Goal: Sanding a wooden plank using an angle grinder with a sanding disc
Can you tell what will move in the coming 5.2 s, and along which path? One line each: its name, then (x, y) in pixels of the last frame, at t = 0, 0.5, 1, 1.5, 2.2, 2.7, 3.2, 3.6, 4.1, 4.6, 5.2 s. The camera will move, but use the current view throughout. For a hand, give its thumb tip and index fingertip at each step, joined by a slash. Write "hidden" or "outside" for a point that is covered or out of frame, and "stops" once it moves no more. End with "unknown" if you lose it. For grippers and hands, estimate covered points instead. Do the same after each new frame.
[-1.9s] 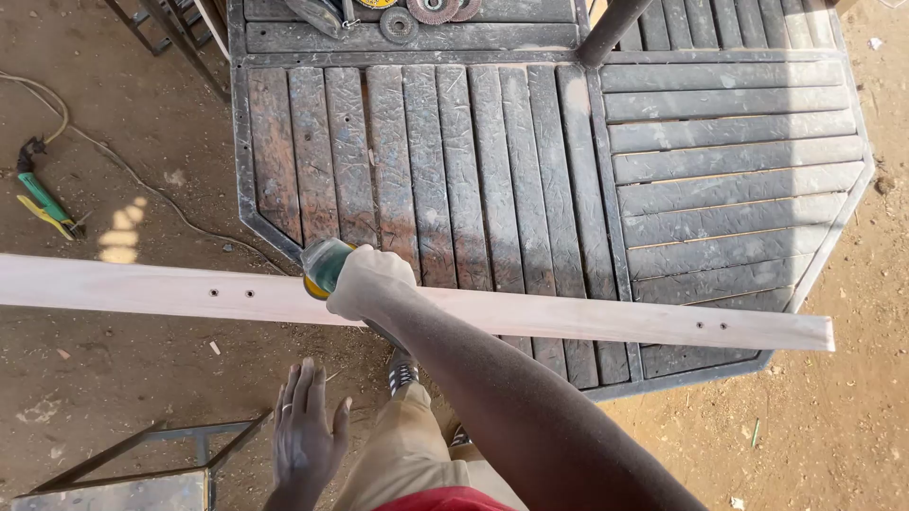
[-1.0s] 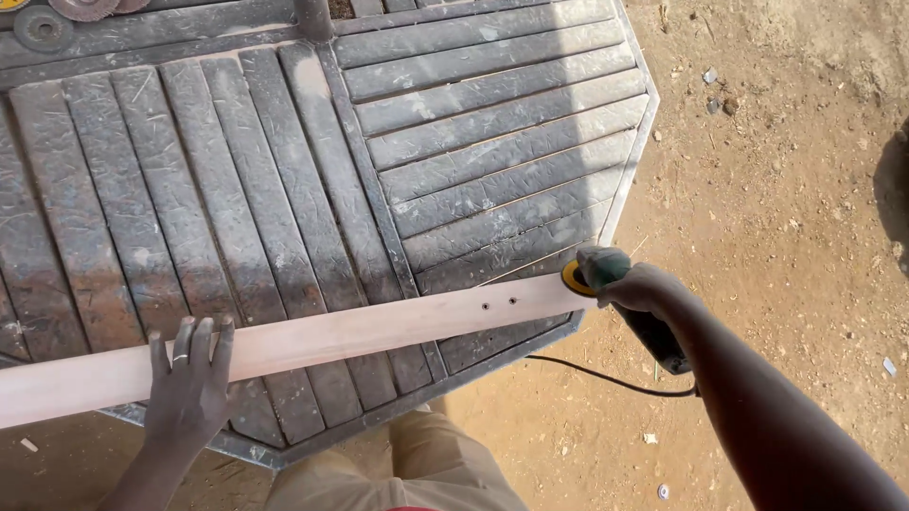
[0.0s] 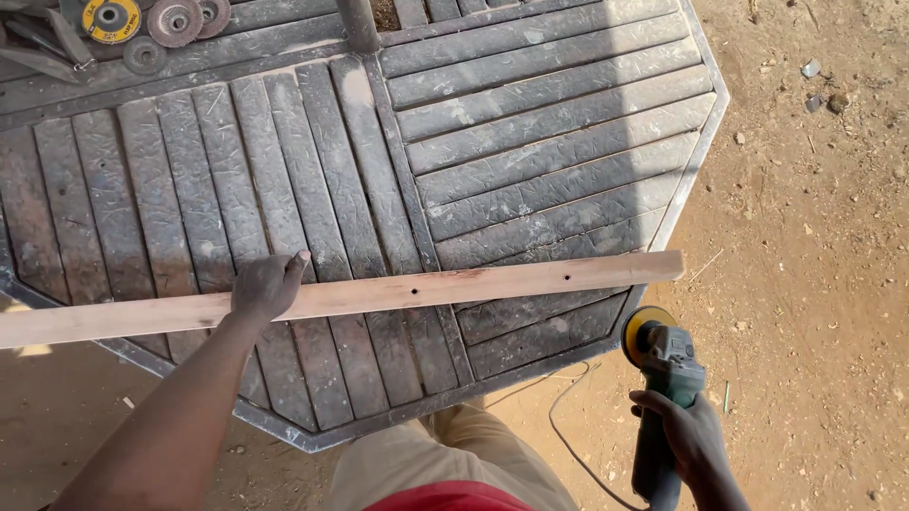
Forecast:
long pale wooden plank: (315, 299) (209, 310) (219, 311) (316, 302) (349, 297) (362, 297) stops
green angle grinder with yellow sanding disc: (668, 395) (535, 347) (550, 336) (454, 329) (650, 330) (705, 324) (691, 329) (696, 316) (667, 319) (663, 315) (655, 327)
left hand: (305, 253)/(292, 278) (296, 252)/(291, 277) (297, 258)/(293, 281) (298, 259)/(291, 287) (298, 256)/(291, 293) (293, 260)/(287, 287) (297, 259)/(288, 292) (298, 258)/(292, 285) (295, 259)/(290, 291) stops
right hand: (635, 396)/(646, 395) (510, 364)/(540, 355) (521, 351)/(549, 347) (449, 361)/(474, 343) (620, 347)/(633, 348) (675, 332)/(686, 336) (662, 333)/(671, 338) (665, 319)/(672, 324) (637, 331)/(647, 331) (634, 325)/(645, 326) (626, 332)/(634, 340)

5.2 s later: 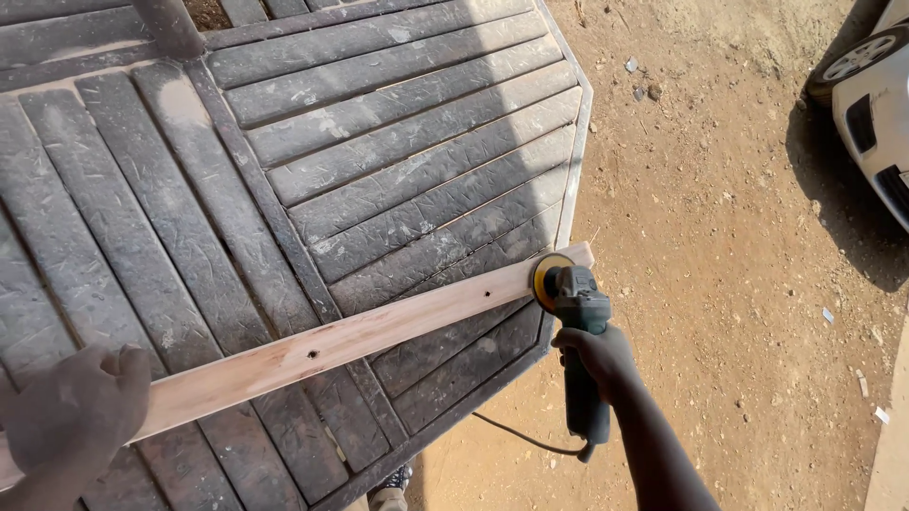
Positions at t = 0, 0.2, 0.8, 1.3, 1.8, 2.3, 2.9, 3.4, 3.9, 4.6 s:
long pale wooden plank: (241, 375) (242, 375) (236, 377) (230, 380) (197, 390) (179, 395) outside outside outside outside
green angle grinder with yellow sanding disc: (584, 329) (584, 329) (581, 331) (600, 312) (375, 387) (547, 338) (415, 383) outside (318, 429) (319, 432)
left hand: (127, 343)/(126, 398) (130, 344)/(129, 381) (123, 347)/(120, 384) (131, 345)/(130, 385) (122, 343)/(122, 382) (122, 339)/(127, 370) outside outside outside outside
right hand: (558, 342)/(567, 348) (559, 343)/(568, 347) (554, 347)/(564, 349) (574, 329)/(585, 334) (385, 429)/(406, 395) (520, 362)/(543, 360) (376, 414)/(427, 393) outside (273, 475)/(328, 455) (267, 475)/(330, 451)

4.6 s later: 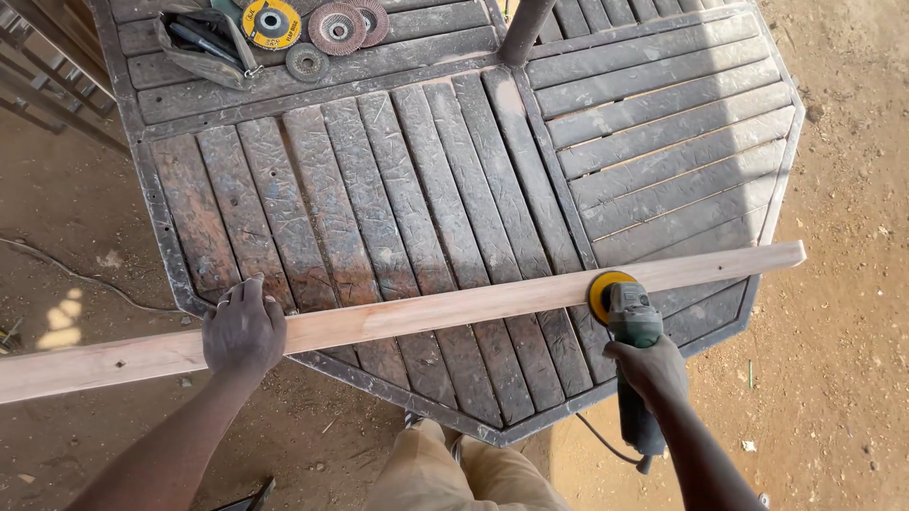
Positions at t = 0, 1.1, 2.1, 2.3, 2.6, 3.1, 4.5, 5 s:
long pale wooden plank: (372, 322) (411, 314) (406, 317) (412, 315) (374, 316) (377, 320) (380, 318) (372, 316)
green angle grinder with yellow sanding disc: (636, 334) (574, 331) (555, 317) (650, 310) (573, 333) (428, 355) (268, 386) (405, 371)
left hand: (270, 303)/(260, 285) (353, 271)/(346, 288) (363, 272)/(353, 292) (373, 272)/(360, 287) (285, 298)/(267, 283) (145, 383)/(128, 340) (150, 380)/(134, 338) (158, 376)/(141, 338)
right hand: (603, 354)/(632, 351) (576, 363)/(593, 340) (564, 350)/(575, 328) (623, 332)/(651, 326) (546, 361)/(576, 360) (411, 392)/(445, 369) (264, 427)/(299, 389) (384, 411)/(421, 382)

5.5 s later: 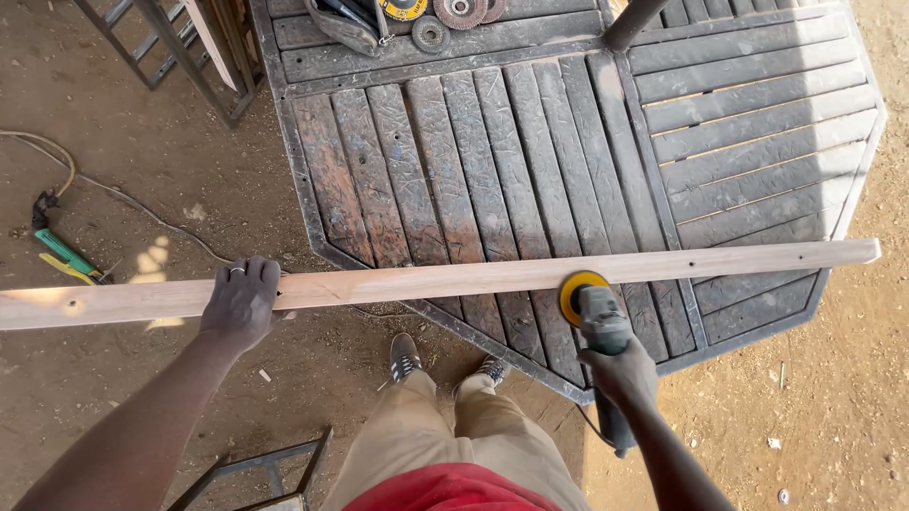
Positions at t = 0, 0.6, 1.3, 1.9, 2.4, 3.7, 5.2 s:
long pale wooden plank: (483, 278) (483, 277) (417, 284) (532, 270) (574, 275) (684, 254) (614, 266)
green angle grinder with yellow sanding disc: (606, 338) (444, 299) (489, 276) (651, 253) outside (803, 296) (516, 322)
left hand: (283, 318)/(270, 284) (281, 318)/(267, 284) (285, 318)/(265, 286) (478, 308)/(436, 244) (511, 296)/(488, 257) (632, 277)/(609, 248) (253, 305)/(261, 324)
right hand: (579, 357)/(607, 348) (445, 337)/(466, 310) (483, 313)/(492, 297) (654, 279)/(657, 270) (903, 270)/outside (775, 309)/(789, 316) (515, 354)/(535, 330)

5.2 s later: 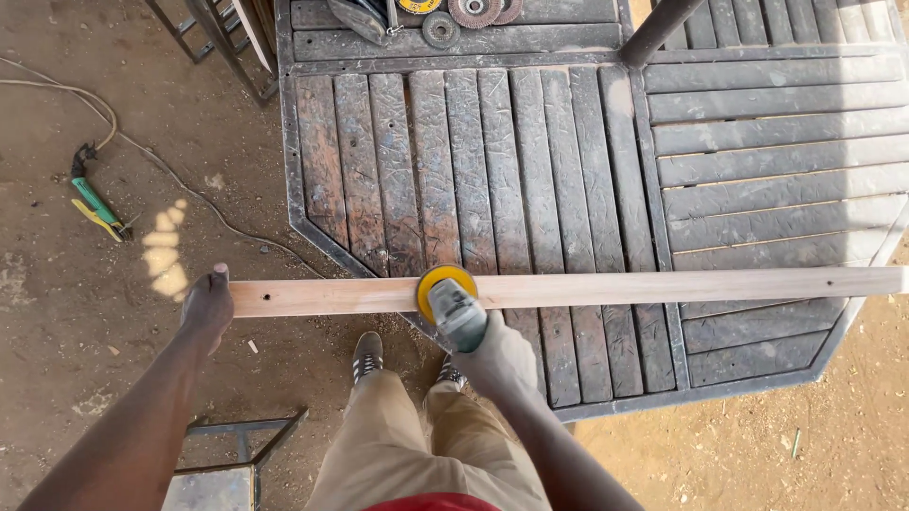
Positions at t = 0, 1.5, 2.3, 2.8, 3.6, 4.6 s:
long pale wooden plank: (596, 288) (590, 289) (564, 288) (565, 287) (475, 280) (487, 276)
green angle grinder with yellow sanding disc: (463, 325) (371, 348) (293, 337) (471, 341) (307, 332) (260, 353)
left hand: (221, 269)/(230, 290) (239, 268)/(235, 279) (217, 266)/(234, 281) (206, 252)/(241, 277) (191, 232)/(239, 283) (175, 227)/(237, 282)
right hand: (454, 357)/(484, 337) (349, 381)/(390, 366) (290, 373)/(323, 349) (434, 366)/(473, 360) (274, 356)/(318, 357) (226, 381)/(268, 379)

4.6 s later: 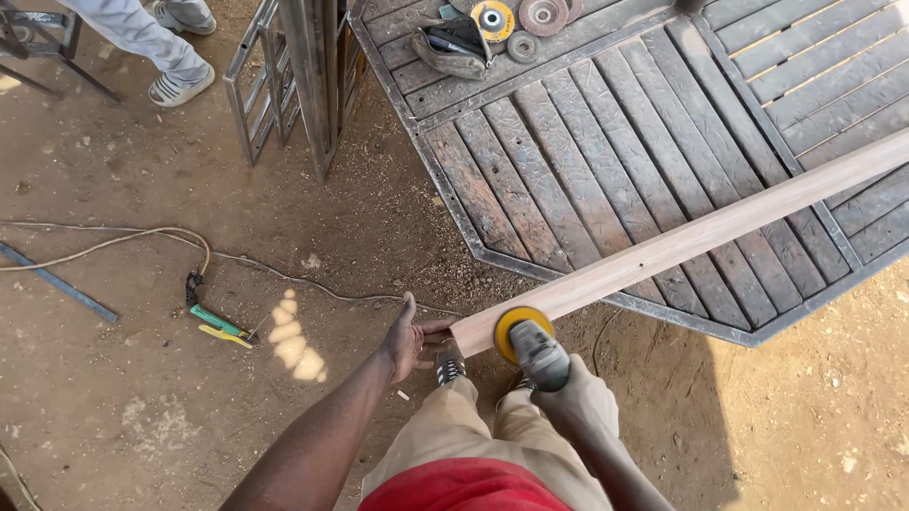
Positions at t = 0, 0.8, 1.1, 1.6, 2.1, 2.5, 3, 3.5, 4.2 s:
long pale wooden plank: (739, 219) (757, 209) (756, 212) (749, 213) (734, 212) (706, 228) (741, 214) (708, 220) (708, 220)
green angle grinder with yellow sanding disc: (545, 363) (643, 336) (510, 372) (762, 275) (656, 299) (807, 250) (603, 318) (607, 325) (666, 306)
left hand: (400, 294)/(455, 323) (402, 293)/(451, 324) (395, 296)/(452, 323) (431, 306)/(455, 320) (431, 325)/(446, 323) (450, 320)/(440, 320) (421, 329)/(435, 333) (660, 406)/(607, 375) (712, 363)/(674, 353)
right hand: (537, 395)/(560, 383) (625, 363)/(653, 353) (521, 404)/(534, 383) (736, 297)/(752, 296) (666, 332)/(674, 313) (785, 278)/(800, 266) (611, 352)/(625, 326) (593, 351)/(622, 337) (652, 322)/(652, 315)

